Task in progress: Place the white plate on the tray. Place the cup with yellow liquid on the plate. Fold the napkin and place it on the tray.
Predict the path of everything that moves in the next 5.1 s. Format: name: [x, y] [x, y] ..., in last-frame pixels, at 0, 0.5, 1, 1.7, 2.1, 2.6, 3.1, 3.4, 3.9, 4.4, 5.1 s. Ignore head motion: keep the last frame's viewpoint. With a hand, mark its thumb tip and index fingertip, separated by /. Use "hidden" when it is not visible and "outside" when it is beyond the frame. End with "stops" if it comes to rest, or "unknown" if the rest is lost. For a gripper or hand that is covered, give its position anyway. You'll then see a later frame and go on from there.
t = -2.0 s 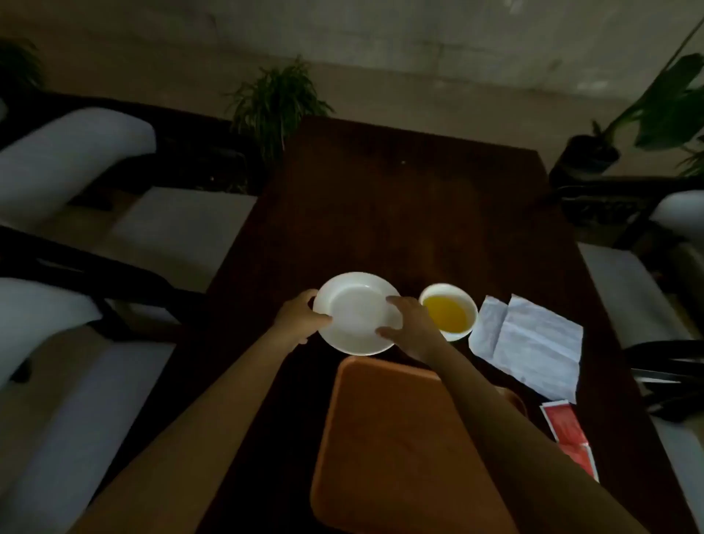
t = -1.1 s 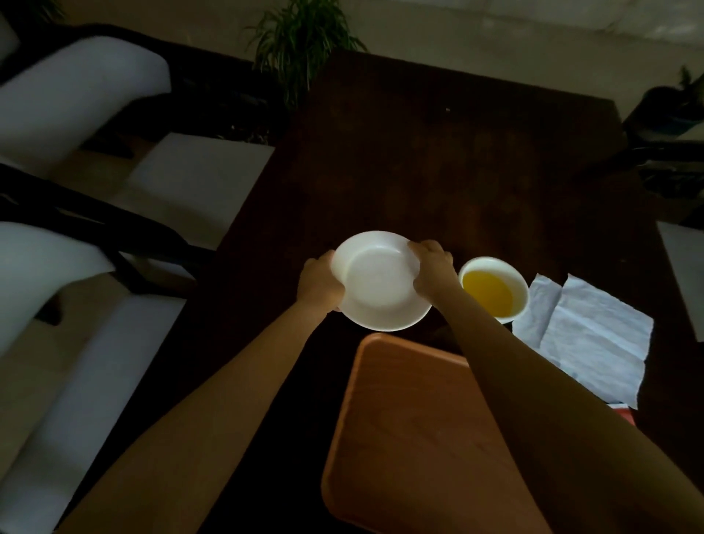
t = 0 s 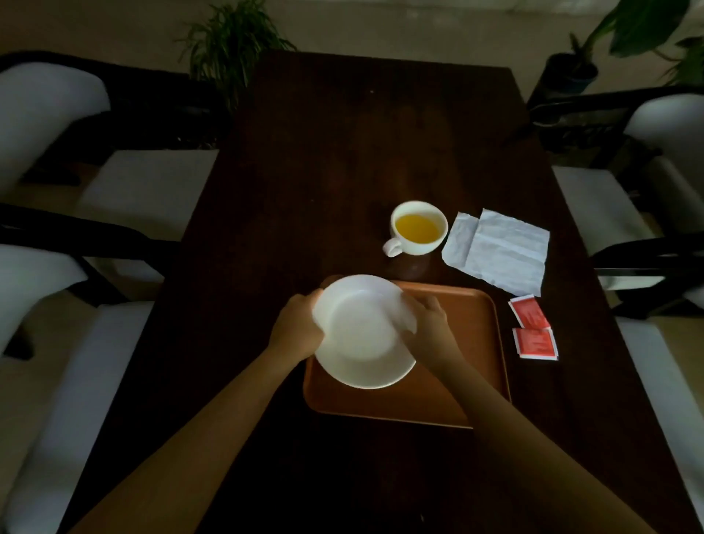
white plate: [365, 331] [376, 355] [376, 362] stops
white cup of yellow liquid: [418, 228] [418, 228] [418, 228] [419, 227] [420, 227] [412, 248] [389, 319] [385, 332] stops
left hand: [320, 320]/[324, 290] [330, 340]/[333, 307] [342, 289]/[334, 261] [395, 244]/[397, 208] [393, 244]/[398, 209] [389, 268]/[387, 221] [370, 348]/[366, 291] [368, 364]/[363, 305] [350, 355]/[357, 301] [405, 257]/[414, 244] [482, 264]/[495, 247]
right hand: [408, 329]/[402, 294] [418, 353]/[415, 315] [417, 318]/[437, 290] [410, 254]/[439, 221] [413, 250]/[437, 218] [411, 279]/[425, 235] [395, 359]/[403, 298] [392, 371]/[400, 311] [392, 374]/[403, 304] [486, 302]/[476, 282] [546, 235]/[552, 222]

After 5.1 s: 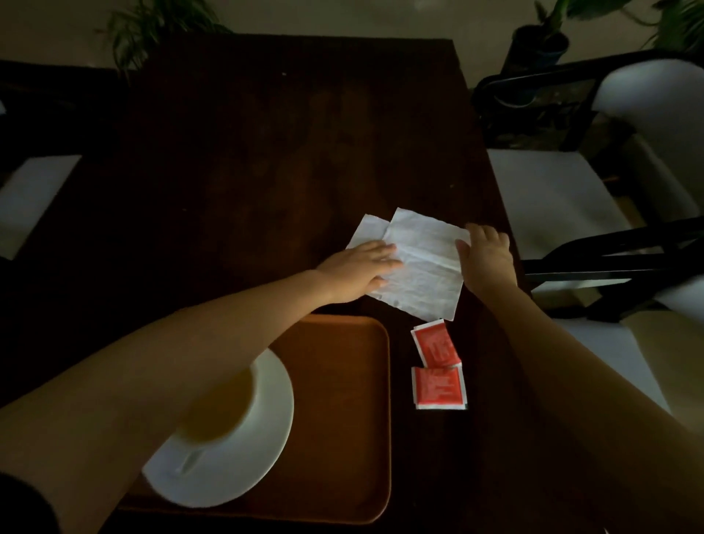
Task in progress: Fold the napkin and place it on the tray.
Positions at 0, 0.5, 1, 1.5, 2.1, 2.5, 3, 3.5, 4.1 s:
white paper napkin: [424, 263] [423, 258] [412, 277] [421, 281] [384, 300] [341, 380] [342, 395] [345, 404] [345, 404]
white paper napkin: [367, 232] [367, 232] [367, 232] [367, 232] [367, 232] [367, 232] [367, 232] [367, 232] [402, 263]
left hand: [384, 279]/[402, 257] [381, 277]/[400, 256] [357, 222]/[370, 220] [396, 251]/[411, 242] [358, 310]/[356, 303] [313, 395]/[311, 372] [317, 410]/[309, 373] [379, 297]/[378, 282] [396, 265]/[387, 255]
right hand: [460, 239]/[471, 223] [458, 236]/[457, 237] [431, 307]/[441, 282] [452, 276]/[456, 271] [417, 276]/[415, 283] [371, 343]/[372, 343] [378, 351]/[381, 335] [445, 283]/[457, 271] [447, 250]/[451, 249]

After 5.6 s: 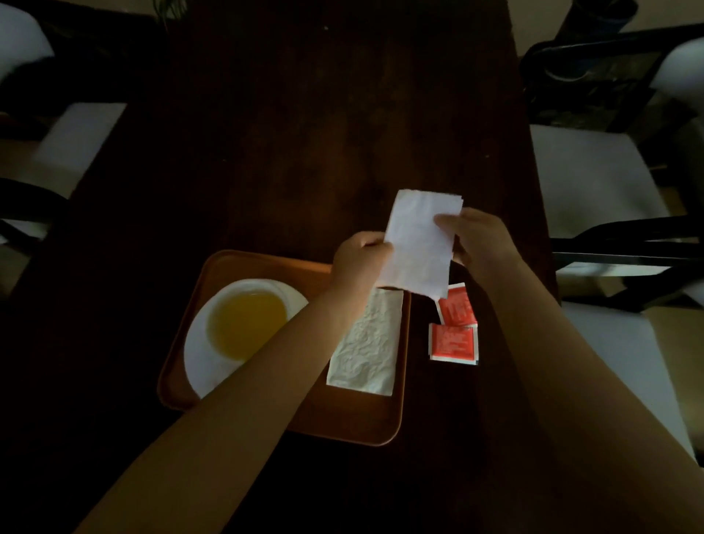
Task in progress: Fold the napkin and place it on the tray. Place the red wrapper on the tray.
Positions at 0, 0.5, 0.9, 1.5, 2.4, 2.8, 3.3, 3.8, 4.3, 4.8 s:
white paper napkin: [420, 242] [369, 346] [367, 342] [368, 338] [365, 330] stops
red wrapper packets: [454, 325] [454, 325] [454, 325] [454, 325] [458, 332] [468, 327] [448, 335] [406, 365] [377, 398] [361, 412]
left hand: [389, 245]/[388, 235] [340, 350]/[342, 325] [341, 350]/[342, 324] [343, 357]/[343, 336] [453, 290]/[466, 276] [446, 297]/[453, 285] [442, 318]/[449, 306] [395, 353]/[412, 350] [368, 381]/[368, 361] [337, 395]/[341, 386]
right hand: [436, 219]/[436, 215] [396, 305]/[399, 295] [390, 298]/[395, 289] [388, 298]/[395, 287] [454, 346]/[474, 330] [490, 342]/[489, 332] [460, 329]/[468, 310] [383, 392]/[396, 338] [369, 412]/[380, 361] [359, 432]/[372, 377]

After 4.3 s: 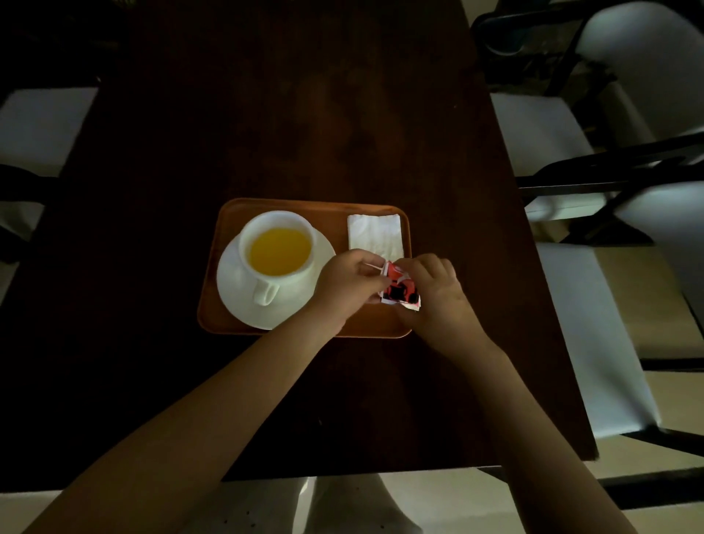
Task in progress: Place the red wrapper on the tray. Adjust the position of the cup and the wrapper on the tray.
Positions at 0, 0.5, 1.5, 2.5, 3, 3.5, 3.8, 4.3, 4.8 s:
red wrapper packets: [399, 286] [385, 307] [381, 312] [380, 312] [375, 314] [374, 314] [368, 316] stops
left hand: [390, 274]/[387, 261] [362, 299]/[363, 293] [362, 301]/[369, 290] [358, 307]/[363, 287] [353, 312]/[359, 289] [347, 311]/[353, 286] [320, 317]/[325, 298] [299, 287]/[238, 246] [283, 290]/[252, 231]
right hand: [392, 304]/[396, 262] [383, 327]/[388, 282] [388, 273]/[382, 247] [396, 268]/[394, 244] [392, 309]/[394, 289] [388, 276]/[387, 255] [387, 274]/[387, 253] [305, 276]/[301, 215] [288, 291]/[301, 230]

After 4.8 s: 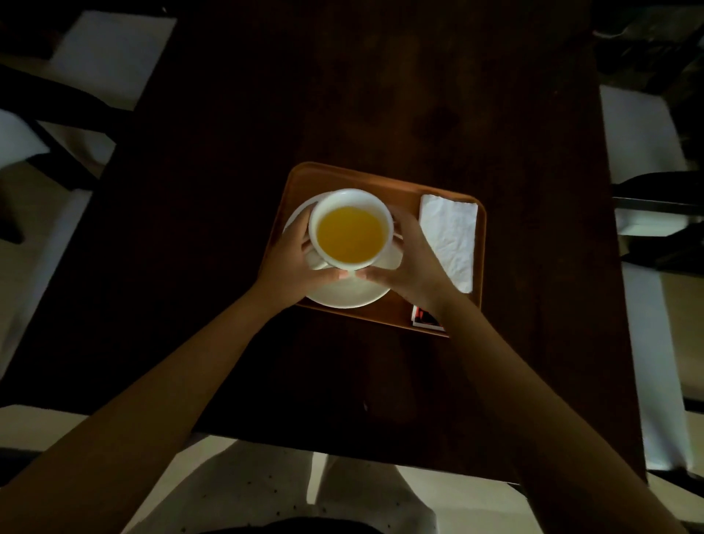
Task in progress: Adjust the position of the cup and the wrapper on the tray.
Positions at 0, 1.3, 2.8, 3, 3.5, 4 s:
white plate: [344, 253] [344, 253] [342, 239] stops
left hand: [351, 270]/[327, 202] [304, 218]/[311, 163] [310, 204]/[319, 181] [300, 194]/[308, 177] [280, 205]/[282, 194] [275, 212]/[273, 199]
right hand: [356, 271]/[378, 209] [359, 294]/[396, 239] [395, 250]/[405, 231] [415, 238]/[419, 226] [486, 265]/[490, 251] [483, 253]/[484, 239]

